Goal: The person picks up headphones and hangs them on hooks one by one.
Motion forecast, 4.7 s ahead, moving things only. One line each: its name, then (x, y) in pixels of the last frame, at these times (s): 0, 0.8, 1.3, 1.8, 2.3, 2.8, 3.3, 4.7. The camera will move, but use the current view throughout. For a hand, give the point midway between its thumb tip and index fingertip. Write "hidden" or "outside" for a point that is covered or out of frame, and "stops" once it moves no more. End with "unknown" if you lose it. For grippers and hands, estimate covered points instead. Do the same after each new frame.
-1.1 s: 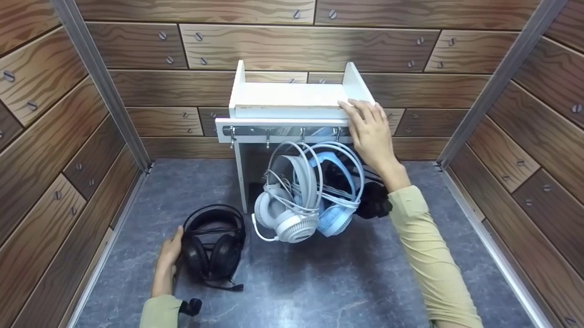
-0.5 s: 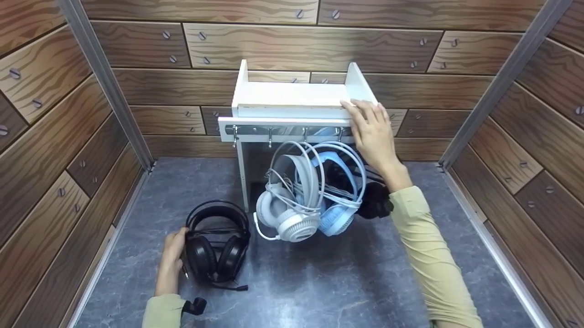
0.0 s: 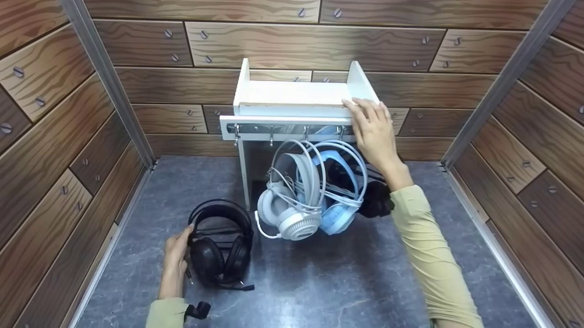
black headphones with microphone: (221, 244) (214, 244) (215, 240) (218, 231) (235, 217) (248, 196) (254, 194) (253, 191)
left hand: (205, 233) (191, 232) (191, 229) (198, 218) (215, 194) (229, 171) (239, 166) (241, 169)

